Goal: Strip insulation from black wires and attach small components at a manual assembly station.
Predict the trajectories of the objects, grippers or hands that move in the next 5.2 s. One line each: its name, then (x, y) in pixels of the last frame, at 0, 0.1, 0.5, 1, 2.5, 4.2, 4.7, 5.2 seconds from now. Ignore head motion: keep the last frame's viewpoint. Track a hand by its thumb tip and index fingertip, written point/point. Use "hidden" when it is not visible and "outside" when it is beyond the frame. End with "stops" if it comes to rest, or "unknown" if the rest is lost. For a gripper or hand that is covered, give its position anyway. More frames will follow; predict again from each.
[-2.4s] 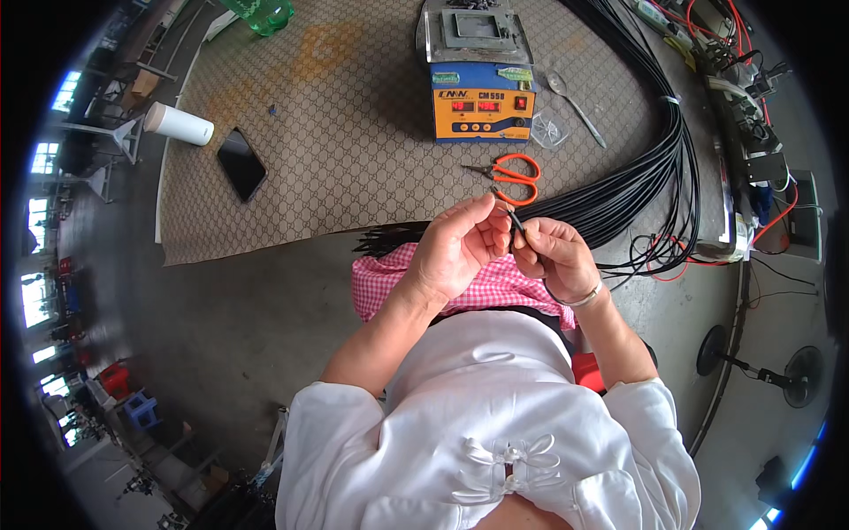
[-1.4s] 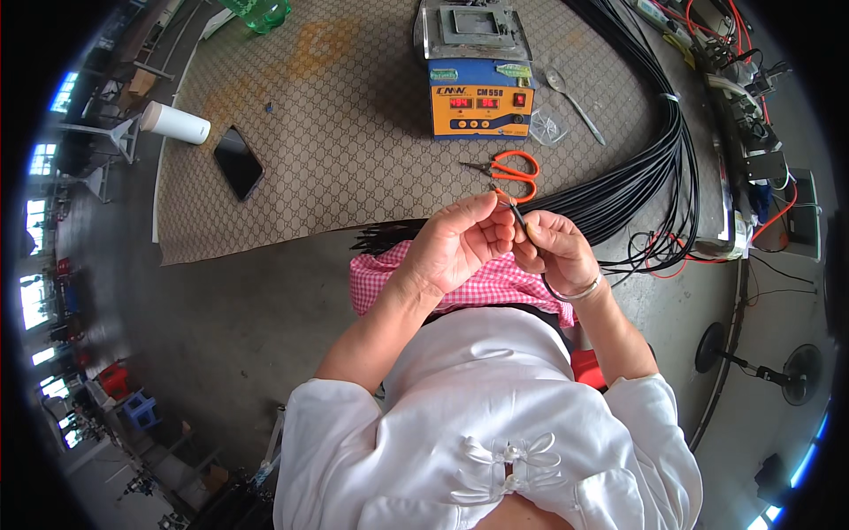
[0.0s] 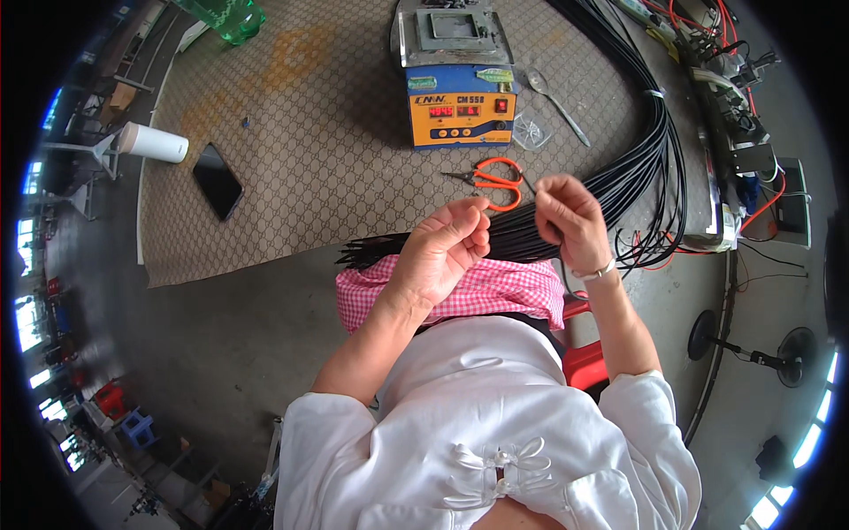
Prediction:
black cable with stripped end: (532, 189) (554, 152) (550, 136) (556, 131) (487, 37) (487, 32) stops
left hand: (469, 211)/(483, 202) (468, 214)/(478, 208) (472, 224)/(477, 220) (472, 226)/(479, 222) (450, 214)/(458, 214) (451, 213)/(460, 214) unknown
right hand: (545, 193)/(538, 189) (564, 163)/(563, 158) (560, 138)/(563, 135) (568, 129)/(567, 128) (496, 41)/(499, 37) (495, 22)/(497, 21) (501, 34)/(502, 32) (503, 26)/(501, 24)

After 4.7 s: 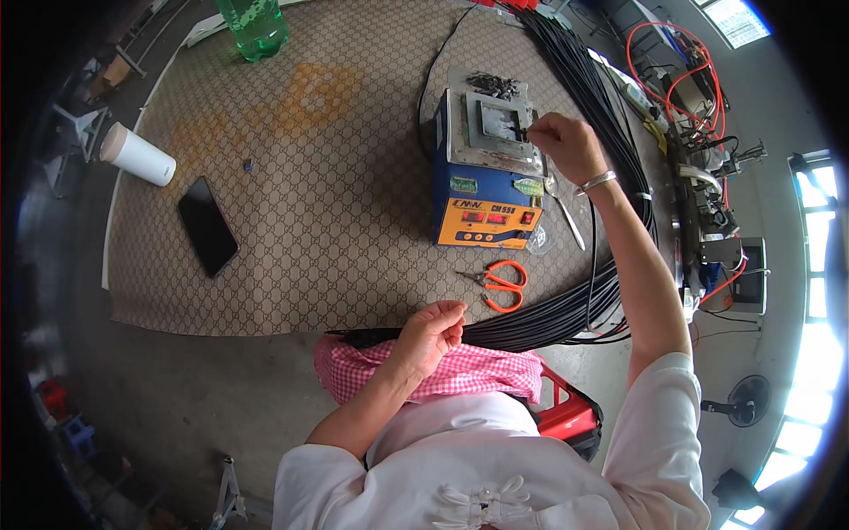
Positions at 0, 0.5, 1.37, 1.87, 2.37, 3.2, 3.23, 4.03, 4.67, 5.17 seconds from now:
black cable with stripped end: (524, 131) (529, 127) (515, 127) (525, 125) (516, 129) (524, 207) (524, 213) (514, 238) (517, 219) (522, 131)
right hand: (535, 135)/(535, 130) (542, 128)/(539, 124) (531, 123)/(528, 123) (538, 120)/(540, 123) (531, 125)/(529, 126) (540, 216)/(530, 211) (539, 222)/(529, 217) (526, 248)/(518, 239) (531, 233)/(524, 223) (540, 129)/(534, 129)

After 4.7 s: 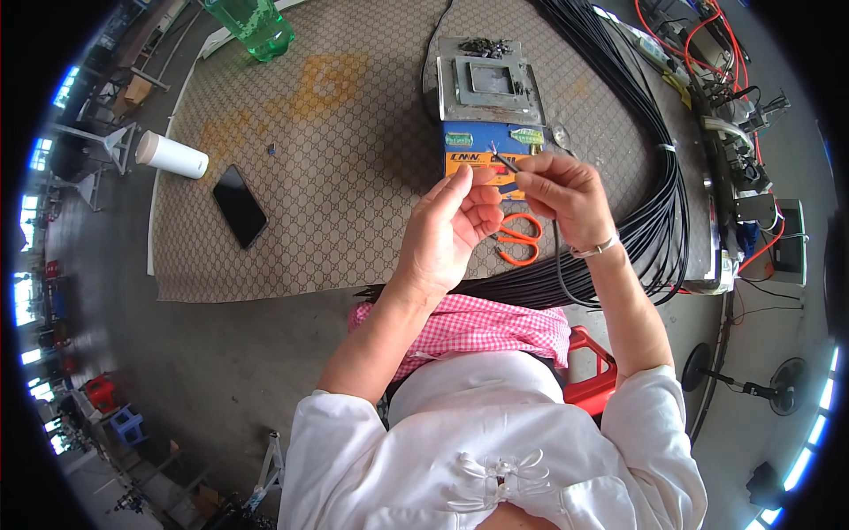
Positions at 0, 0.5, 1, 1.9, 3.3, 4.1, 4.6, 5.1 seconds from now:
black cable with stripped end: (509, 166) (518, 87) (516, 90) (516, 81) (514, 214) (512, 226) (485, 270) (466, 270)
orange-handled scissors: (513, 237) (513, 237) (513, 237) (513, 237) (513, 237) (513, 237) (512, 249) (510, 267)
left hand: (459, 166)/(488, 176) (474, 216)/(487, 218) (470, 217)/(483, 218) (472, 221)/(484, 222) (499, 215)/(506, 213) (495, 228)/(507, 224) (463, 253)/(475, 243) (445, 251)/(456, 232)
right hand: (525, 177)/(518, 169) (531, 81)/(528, 83) (529, 84)/(523, 85) (524, 66)/(514, 67) (528, 236)/(527, 226) (524, 250)/(523, 243) (506, 238)/(501, 217) (516, 242)/(491, 247)

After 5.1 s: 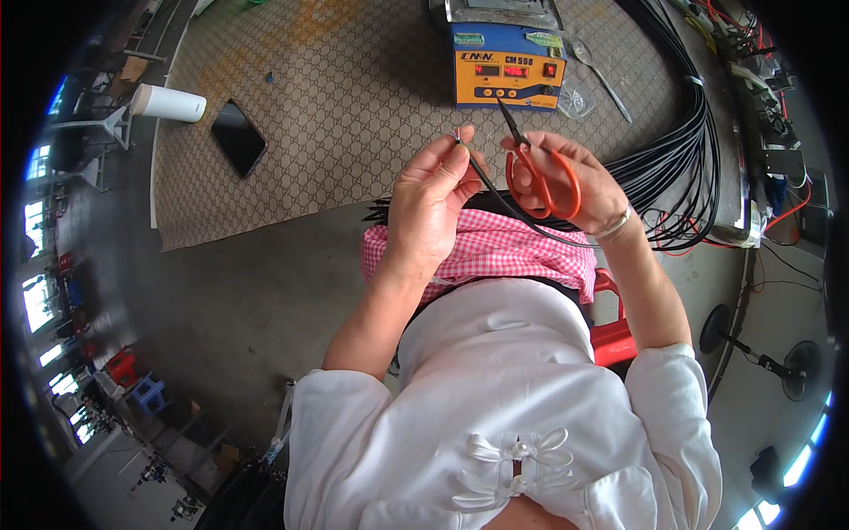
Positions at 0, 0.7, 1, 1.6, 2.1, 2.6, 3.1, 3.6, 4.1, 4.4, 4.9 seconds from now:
black cable with stripped end: (483, 176) (486, 182) (493, 197) (491, 188) (515, 194) (530, 200) (554, 212) (622, 236) hidden hidden hidden
orange-handled scissors: (533, 166) (524, 184) (557, 153) (502, 145) (512, 142) stops
left hand: (458, 147)/(470, 130) (470, 153)/(481, 141) (479, 162)/(487, 151) (474, 170)/(488, 152) (507, 175)/(517, 161) (525, 181)/(536, 172) (550, 199)/(550, 182) (529, 217)/(531, 203) (544, 212)/(544, 202) (556, 211)/(555, 203) (568, 217)/(570, 200)
right hand: (539, 138)/(511, 147) (518, 167)/(510, 187) (563, 114)/(531, 137) (508, 150)/(506, 133) (514, 217)/(519, 201) (530, 222)/(531, 205) (563, 237)/(565, 223) (645, 222)/(643, 220) (679, 156)/(679, 162) (671, 128)/(676, 142) (727, 139)/(723, 142)

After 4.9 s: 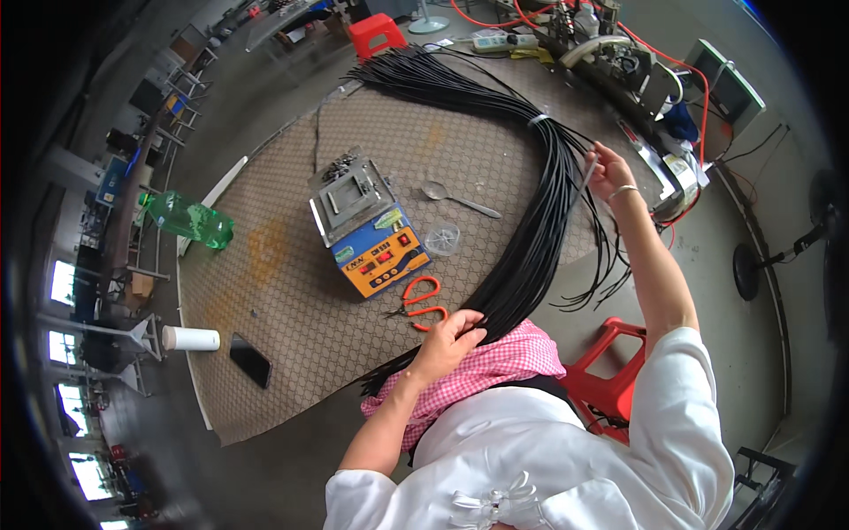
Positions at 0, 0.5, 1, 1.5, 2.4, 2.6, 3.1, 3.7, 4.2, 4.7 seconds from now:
black cable with stripped end: (581, 189) (472, 326) (452, 328) (451, 314) (459, 290) (449, 308) (446, 328) (447, 321) (449, 319) (453, 326)
left hand: (481, 333)/(481, 318) (455, 334)/(455, 337) (422, 334)/(430, 332) (443, 301)/(439, 303) (421, 311)/(422, 301) (431, 320)/(435, 312) (423, 320)/(426, 323) (429, 323)/(435, 318) (428, 319)/(435, 314) (432, 329)/(435, 322)
right hand: (597, 141)/(596, 149) (485, 296)/(473, 277) (470, 321)/(466, 316) (440, 324)/(445, 317) (470, 293)/(475, 301) (465, 306)/(467, 315) (462, 331)/(464, 328) (463, 318)/(465, 328) (463, 317)/(464, 322) (468, 330)/(475, 328)

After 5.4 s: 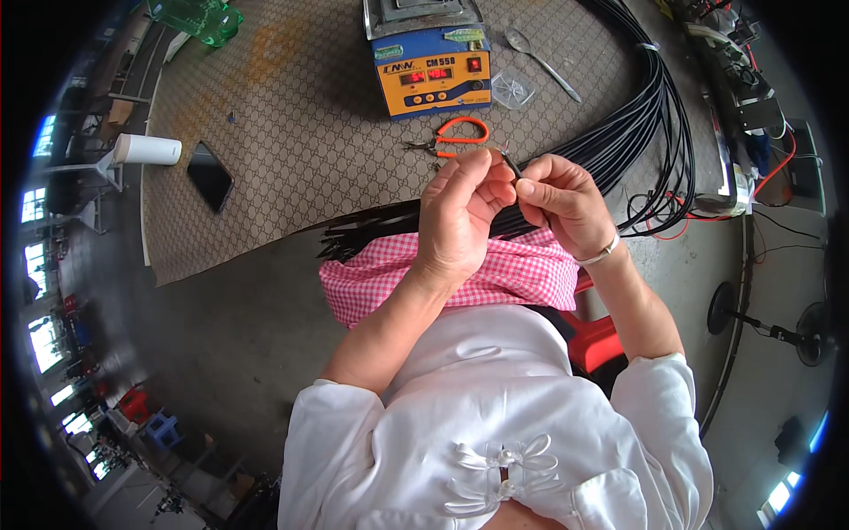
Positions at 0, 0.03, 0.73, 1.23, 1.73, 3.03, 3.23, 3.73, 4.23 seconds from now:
black cable with stripped end: (513, 168) (513, 169) (504, 173) (515, 168) (508, 162) (535, 90) (534, 89) (538, 87) (536, 66)
left hand: (489, 157)/(498, 157) (485, 156)/(495, 156) (467, 146)/(482, 159) (469, 140)/(496, 152) (472, 137)/(490, 148) (463, 160)/(472, 155) (462, 163)/(469, 157) (457, 168)/(464, 163) (450, 173)/(458, 170)
right hand: (525, 182)/(529, 183) (524, 183)/(528, 184) (519, 185)/(521, 187) (531, 171)/(517, 181) (528, 167)/(515, 177) (547, 86)/(548, 87) (549, 85)/(549, 85) (551, 82)/(555, 85) (551, 64)/(553, 64)

